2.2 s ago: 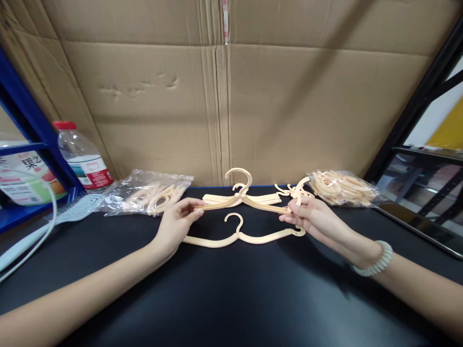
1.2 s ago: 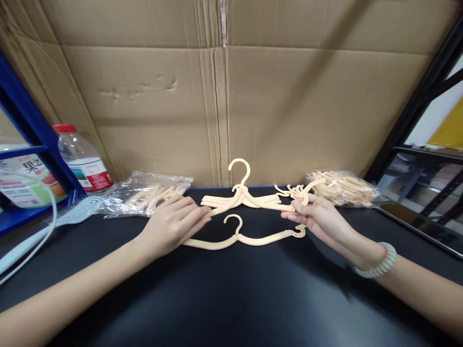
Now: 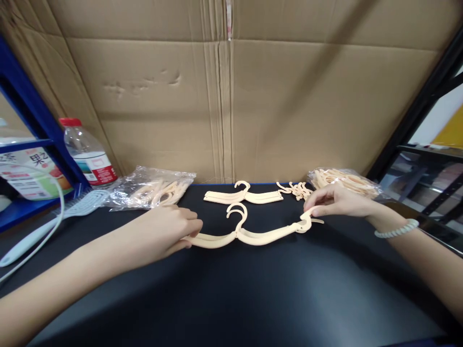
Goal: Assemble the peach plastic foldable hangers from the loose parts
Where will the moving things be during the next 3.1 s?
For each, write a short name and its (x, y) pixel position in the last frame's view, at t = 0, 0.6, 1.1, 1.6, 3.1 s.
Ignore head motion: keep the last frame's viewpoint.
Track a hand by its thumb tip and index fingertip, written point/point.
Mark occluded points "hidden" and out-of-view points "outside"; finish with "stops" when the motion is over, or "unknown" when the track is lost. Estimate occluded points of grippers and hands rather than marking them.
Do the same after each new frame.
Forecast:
peach plastic hanger: (238, 235) (238, 235) (243, 230) (248, 220) (245, 216)
peach plastic hanger: (237, 231) (241, 241) (241, 235) (248, 224) (245, 221)
peach hanger end piece: (306, 220) (307, 233) (305, 230) (310, 225) (306, 223)
left hand: (194, 239)/(186, 245) (196, 243)/(192, 252) (197, 237)/(193, 247) (207, 223)/(209, 232) (201, 229)/(207, 226)
right hand: (310, 215)/(306, 214) (312, 230)/(311, 228) (309, 226)/(311, 225) (313, 223)/(315, 222) (309, 221)/(312, 221)

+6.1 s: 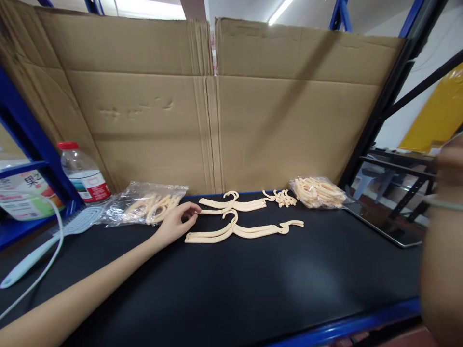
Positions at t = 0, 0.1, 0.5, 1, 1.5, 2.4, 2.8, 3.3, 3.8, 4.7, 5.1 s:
peach plastic hanger: (231, 209) (231, 209) (231, 209) (231, 210) (229, 201) (231, 200) (233, 204) (234, 207) stops
peach hanger end piece: hidden hidden hidden hidden (279, 200) (270, 195) (274, 194) (280, 202) stops
left hand: (198, 215)/(200, 213) (199, 214)/(201, 212) (200, 216)/(204, 210) (203, 214)/(204, 214) (200, 210)/(200, 210) (202, 217)/(192, 219) (204, 220)/(193, 222) stops

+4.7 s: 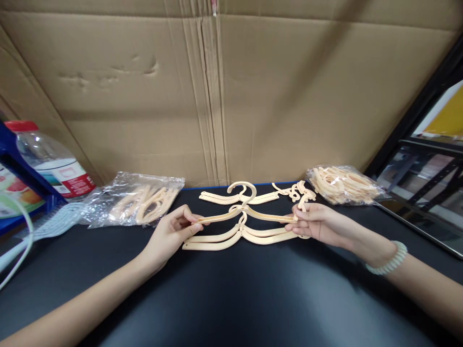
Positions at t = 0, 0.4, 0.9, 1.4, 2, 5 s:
peach plastic hanger: (244, 207) (244, 208) (242, 201) (240, 197) (239, 215) hidden
peach hanger end piece: (304, 200) (304, 200) (308, 200) (307, 199) (310, 199) (311, 228)
left hand: (206, 225)/(193, 225) (205, 226)/(192, 226) (206, 225)/(193, 227) (206, 229)/(206, 227) (192, 233)/(188, 237) unknown
right hand: (294, 213)/(298, 215) (294, 213)/(300, 216) (293, 209)/(299, 211) (290, 207)/(294, 209) (311, 197)/(304, 197) (318, 244)/(297, 218)

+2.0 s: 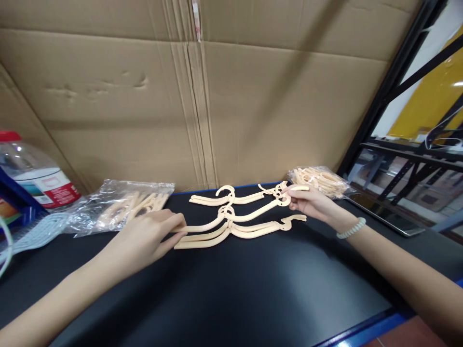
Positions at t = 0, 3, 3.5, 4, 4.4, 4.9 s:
peach plastic hanger: (226, 213) hidden (233, 222) stops
peach hanger end piece: (287, 196) (290, 221) stops
right hand: (287, 194)/(282, 195) (295, 234)/(279, 214) (286, 235)/(283, 226) (286, 233)/(285, 227) (287, 234)/(286, 227) (286, 229)/(285, 224)

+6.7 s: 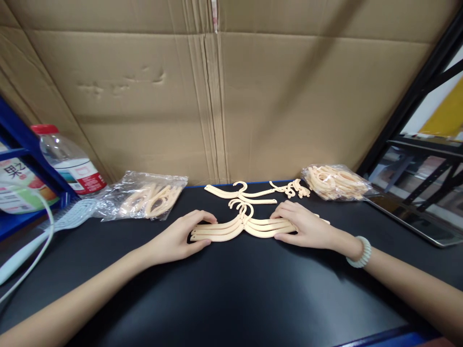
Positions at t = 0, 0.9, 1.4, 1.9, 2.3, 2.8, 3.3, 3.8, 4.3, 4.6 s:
peach plastic hanger: (241, 198) (241, 198) (241, 197) (239, 188) (238, 192) (231, 188) (234, 191) (234, 191) (234, 193) (237, 195)
peach hanger end piece: hidden hidden hidden hidden hidden (293, 189) (293, 189) (291, 179) (284, 180) (297, 187)
left hand: (209, 239)/(216, 225) (204, 216)/(206, 213) (214, 203)/(220, 197) (215, 197)/(217, 198) (207, 209)/(212, 208) (204, 212)/(206, 209) stops
right hand: (277, 236)/(273, 225) (291, 197)/(290, 202) (269, 202)/(267, 201) (269, 193)/(270, 196) (287, 194)/(287, 197) (288, 194)/(291, 193) (289, 187)/(289, 190) (296, 179)/(298, 183) (291, 189)/(291, 188) (286, 197)/(289, 196)

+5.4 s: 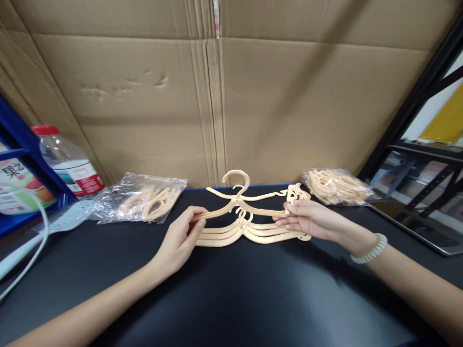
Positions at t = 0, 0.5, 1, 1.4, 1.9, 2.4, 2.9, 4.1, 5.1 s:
peach plastic hanger: (238, 200) (240, 203) (239, 202) (238, 200) (237, 197) (235, 207) (239, 224) (242, 218) (241, 216)
peach hanger end piece: (292, 198) (289, 199) (292, 199) (294, 195) (298, 193) (296, 194) (306, 224) (302, 216) (297, 213)
left hand: (205, 220)/(208, 216) (206, 221)/(209, 217) (205, 221)/(208, 217) (206, 220)/(209, 217) (207, 226)/(208, 222) (194, 220)/(190, 226) (197, 240)/(189, 246) (203, 235)/(200, 246) (204, 241)/(205, 243)
right hand: (283, 206)/(290, 212) (279, 209)/(288, 213) (277, 208)/(289, 212) (277, 210)/(291, 211) (284, 202)/(291, 203) (305, 191)/(299, 193) (312, 222)/(307, 222) (316, 231)/(321, 231) (295, 214)/(310, 216)

